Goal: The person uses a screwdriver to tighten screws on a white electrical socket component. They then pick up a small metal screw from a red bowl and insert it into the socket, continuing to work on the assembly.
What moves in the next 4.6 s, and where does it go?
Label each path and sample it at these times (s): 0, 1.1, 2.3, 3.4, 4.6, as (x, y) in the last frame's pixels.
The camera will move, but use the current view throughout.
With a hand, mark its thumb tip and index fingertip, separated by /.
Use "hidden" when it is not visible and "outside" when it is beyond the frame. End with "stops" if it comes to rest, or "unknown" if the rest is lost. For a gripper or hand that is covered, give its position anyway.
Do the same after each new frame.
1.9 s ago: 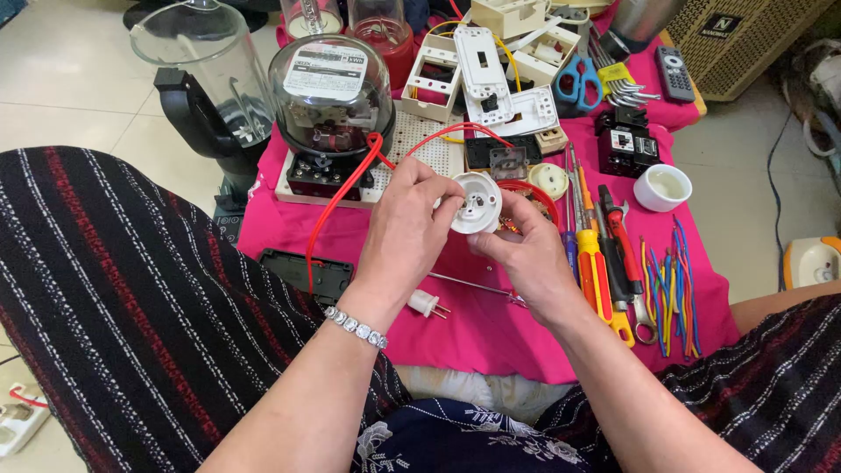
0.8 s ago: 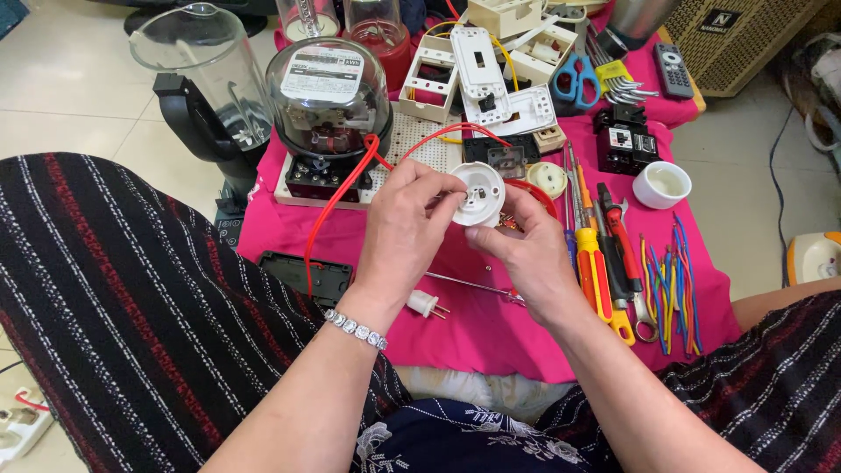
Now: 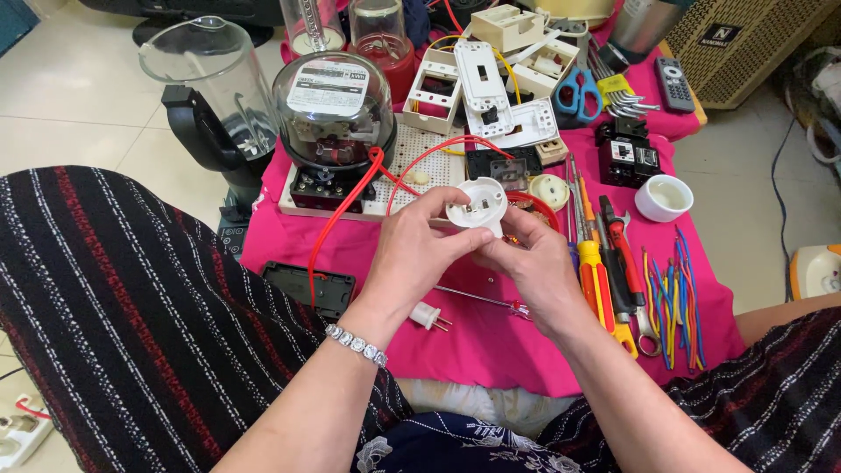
white lamp socket: (477, 205) (465, 221) (467, 222) (437, 206) (419, 188)
left hand: (492, 237)/(468, 203) (479, 244)/(457, 224) (479, 246)/(460, 227) (421, 192)/(422, 212) (398, 177)/(410, 197)
right hand: (475, 235)/(488, 203) (458, 253)/(457, 232) (458, 255)/(464, 228) (539, 283)/(532, 279) (462, 271)/(459, 266)

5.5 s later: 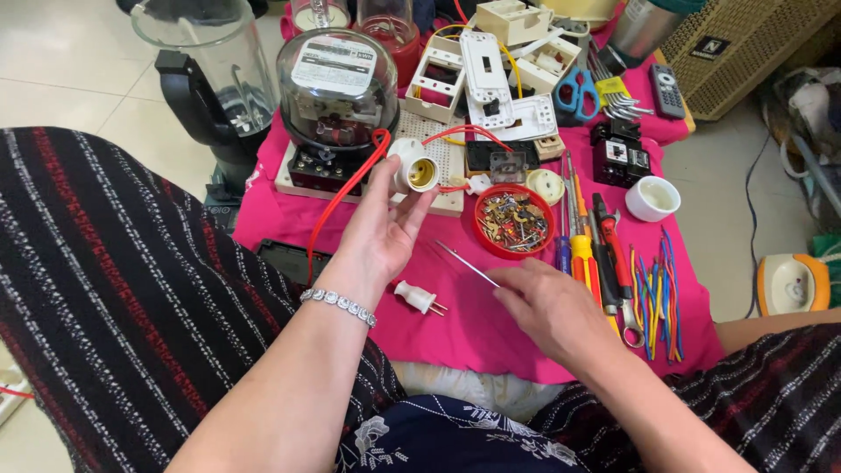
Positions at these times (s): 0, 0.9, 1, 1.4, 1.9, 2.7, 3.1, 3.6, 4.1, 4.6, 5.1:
long red-handled screwdriver: (494, 284) (503, 306) (503, 306) (505, 303) (506, 302) (483, 296) (482, 300) (484, 305) stops
small metal screw: (452, 252) (452, 252) (452, 252) (468, 247) (471, 243) (437, 226) (433, 234) (433, 241) (436, 245) (435, 239) hidden
left hand: (394, 151)/(398, 176) (393, 163)/(404, 168) (394, 162)/(406, 167) (395, 164)/(410, 170) (397, 165)/(408, 173) (387, 167)/(399, 173) (391, 161)/(410, 173) (399, 162)/(416, 173) (400, 163)/(417, 172) (387, 160)/(403, 173) (381, 158)/(399, 168)
right hand: (501, 292)/(491, 283) (510, 318)/(514, 317) (508, 318)/(510, 314) (512, 316)/(510, 311) (511, 314)/(510, 311) (490, 309)/(482, 295) (490, 314)/(484, 302) (492, 320)/(486, 308) stops

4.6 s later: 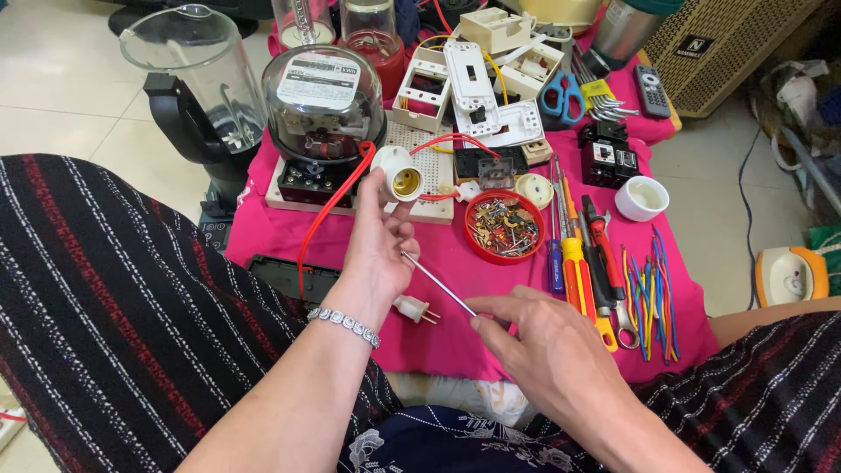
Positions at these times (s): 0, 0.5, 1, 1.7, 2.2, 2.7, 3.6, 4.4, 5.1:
white lamp socket: (398, 175) (393, 173) (393, 173) (391, 168) (396, 167) (391, 164) (386, 163) (406, 202) (407, 204)
long red-handled screwdriver: (472, 313) (471, 316) (474, 315) (489, 352) (486, 350) (481, 349) (478, 350) (490, 292) (481, 285)
left hand: (376, 172)/(393, 185) (370, 171)/(389, 180) (368, 171)/(389, 181) (366, 169)/(388, 177) (371, 168)/(395, 173) (363, 167)/(391, 173) (359, 168)/(383, 169) (386, 188)/(396, 214) (389, 190)/(400, 213)
right hand: (480, 325)/(475, 316) (481, 327)/(474, 317) (483, 327)/(474, 314) (471, 328)/(449, 331) (463, 318)/(440, 330) (464, 321)/(448, 333) (461, 318)/(444, 326) (483, 286)/(471, 267) (465, 275)/(452, 261)

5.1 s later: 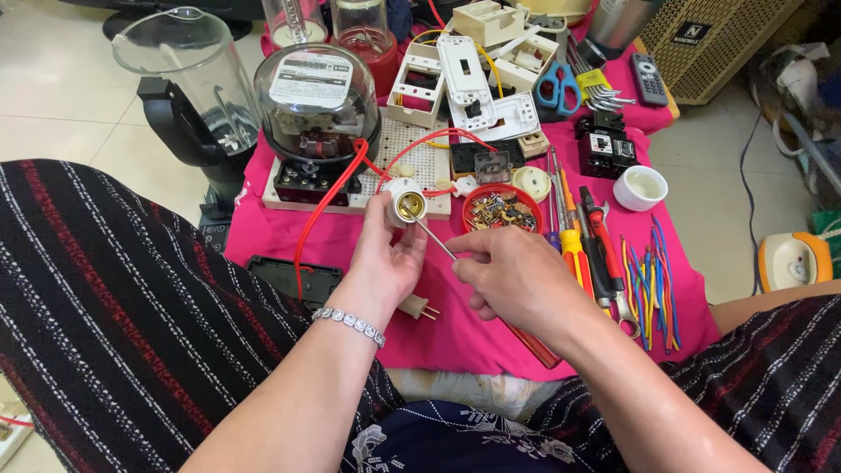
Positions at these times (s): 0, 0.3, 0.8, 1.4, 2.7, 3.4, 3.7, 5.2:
white lamp socket: (405, 202) (405, 202) (400, 206) (408, 204) (411, 173) (413, 185) (416, 176) (410, 194)
long red-handled screwdriver: (478, 282) (478, 283) (480, 279) (488, 273) (478, 265) (479, 278) (480, 277) (479, 285)
left hand: (385, 189)/(398, 211) (385, 188)/(397, 211) (381, 187)/(395, 211) (390, 183)/(393, 208) (422, 178)/(401, 171) (423, 182)/(405, 181) (432, 188)/(407, 179) (396, 181)/(399, 198)
right hand: (462, 272)/(449, 259) (463, 271)/(450, 256) (469, 268)/(452, 256) (473, 260)/(460, 253) (466, 267)/(464, 251) (462, 262)/(458, 258) (463, 258)/(459, 258) (439, 239)/(430, 249)

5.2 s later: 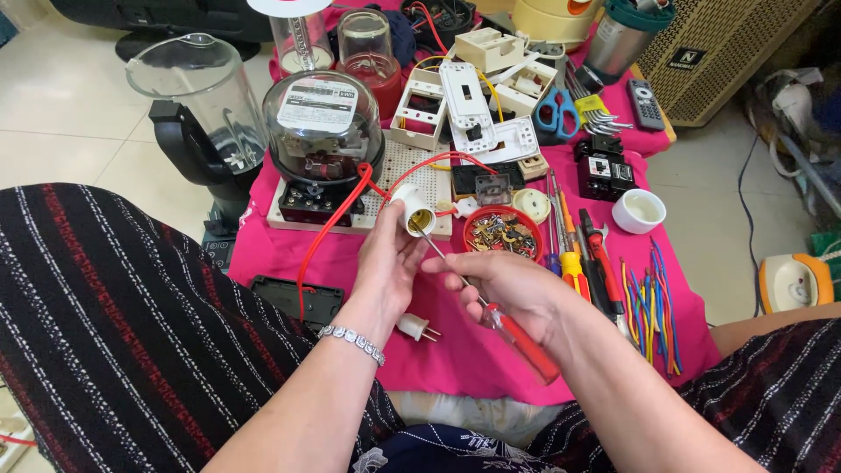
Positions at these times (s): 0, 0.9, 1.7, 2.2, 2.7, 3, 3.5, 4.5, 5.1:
white lamp socket: (414, 212) (418, 215) (432, 217) (432, 218) (440, 222) (444, 225) (447, 227) (404, 209) (387, 201)
long red-handled screwdriver: (482, 302) (477, 317) (480, 322) (481, 322) (482, 328) (481, 337) (483, 337) (476, 327) (495, 318)
left hand: (401, 199)/(404, 214) (410, 201)/(403, 211) (434, 208)/(418, 208) (434, 210)/(418, 208) (442, 219)/(427, 215) (449, 223)/(433, 217) (460, 230)/(443, 222) (385, 196)/(392, 225) (363, 194)/(381, 207)
right hand: (443, 257)/(433, 265) (441, 267)/(437, 269) (448, 270)/(438, 274) (449, 268)/(443, 272) (447, 270)/(440, 275) (448, 265)/(439, 275) (447, 265)/(439, 274) (426, 296)/(429, 316) (517, 354)/(492, 309)

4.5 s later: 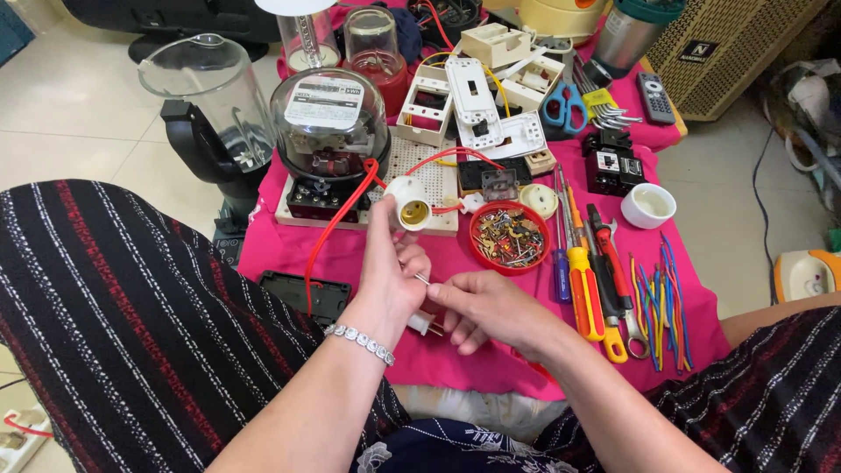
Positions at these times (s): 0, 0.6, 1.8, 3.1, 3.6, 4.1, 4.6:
white lamp socket: (410, 205) (393, 196) (401, 206) (408, 194) (406, 199) stops
long red-handled screwdriver: (482, 322) (501, 313) (491, 269) (495, 270) (495, 275) (484, 282) (481, 285)
left hand: (390, 192)/(398, 221) (369, 190)/(387, 203) (383, 201)/(394, 208) (390, 196)/(397, 198) (394, 190)/(399, 199) (394, 190)/(393, 207) (394, 198)/(396, 204)
right hand: (432, 291)/(436, 311) (523, 348)/(498, 304) (504, 289)/(488, 267) (503, 288)/(490, 269) (503, 291)/(491, 271) (483, 295)/(467, 278) (486, 286)/(463, 277)

